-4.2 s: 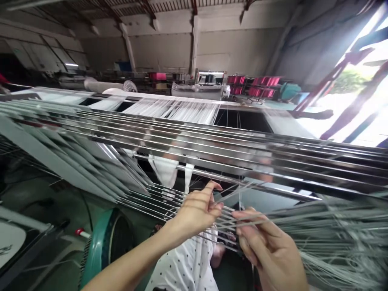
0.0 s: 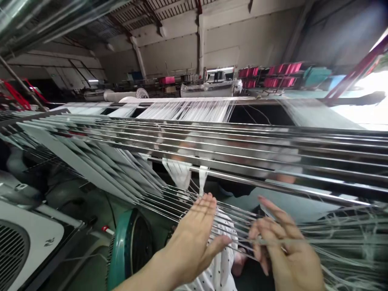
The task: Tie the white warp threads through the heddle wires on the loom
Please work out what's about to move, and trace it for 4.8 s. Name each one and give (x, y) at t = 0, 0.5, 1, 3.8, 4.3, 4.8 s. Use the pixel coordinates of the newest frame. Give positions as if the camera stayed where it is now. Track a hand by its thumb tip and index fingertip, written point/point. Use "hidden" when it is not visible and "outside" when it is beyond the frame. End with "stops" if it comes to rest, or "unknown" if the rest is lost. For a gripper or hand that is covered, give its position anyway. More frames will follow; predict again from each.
bunch of grey heddle wires: (273, 236) (271, 219) (286, 211) hidden (256, 232) (285, 221)
left hand: (221, 240)/(212, 203) (230, 190)/(216, 173) (216, 178)/(216, 175) (172, 214)/(174, 216) (142, 201)/(147, 177) (227, 187)/(229, 182)
right hand: (262, 222)/(259, 208) (233, 202)/(229, 196) (257, 192)/(259, 192) unknown

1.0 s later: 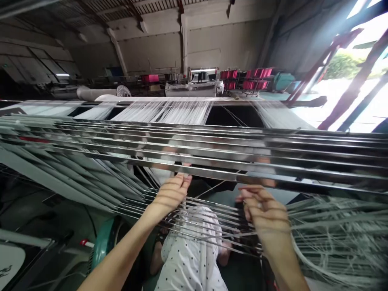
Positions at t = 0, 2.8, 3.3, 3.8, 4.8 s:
bunch of grey heddle wires: (258, 202) hidden (233, 225) (257, 211) (245, 210)
left hand: (199, 177)/(199, 174) (155, 217)/(158, 218) (120, 208)/(127, 181) (208, 185)/(210, 180) (220, 204)/(227, 204)

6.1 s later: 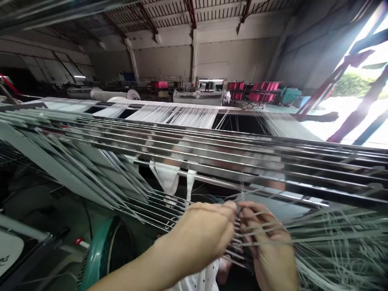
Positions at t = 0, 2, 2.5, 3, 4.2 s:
bunch of grey heddle wires: (249, 222) (263, 238) (268, 227) (253, 211) (262, 221)
left hand: (232, 221)/(241, 223) (203, 246)/(199, 204) (284, 232)/(257, 188) unknown
right hand: (241, 209)/(240, 206) (256, 229)/(260, 210) (241, 210)/(225, 197) (232, 195)/(236, 191) (256, 207)/(258, 204)

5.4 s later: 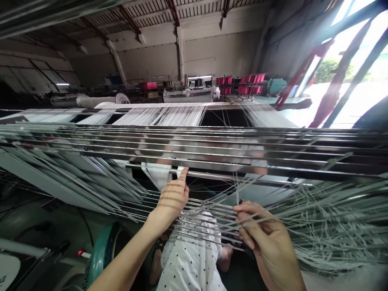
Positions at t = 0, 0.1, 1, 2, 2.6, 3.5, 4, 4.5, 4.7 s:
bunch of grey heddle wires: (249, 218) (250, 219) (256, 220) (229, 210) (258, 223) (275, 228) (247, 210) (236, 198) (244, 206)
right hand: (238, 209)/(233, 212) (238, 210)/(234, 213) (252, 217)/(250, 221) (216, 194)/(214, 193) unknown

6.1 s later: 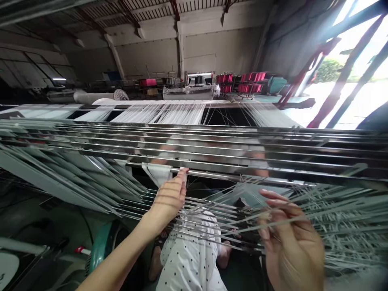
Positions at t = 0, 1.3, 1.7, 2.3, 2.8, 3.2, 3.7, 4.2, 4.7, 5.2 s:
bunch of grey heddle wires: (273, 220) (251, 223) (266, 223) (246, 205) (259, 226) (251, 219) (272, 224) (247, 230) (244, 208) (244, 204)
left hand: (193, 183)/(195, 174) (214, 198)/(215, 198) (203, 191)/(209, 184) (226, 199)/(231, 201) (203, 185)/(204, 183) (219, 208)/(221, 217) (194, 211)/(194, 195) (195, 230)/(189, 200) (227, 201)/(225, 180) (232, 200)/(239, 204)
right hand: (267, 204)/(265, 204) (241, 216)/(241, 212) unknown

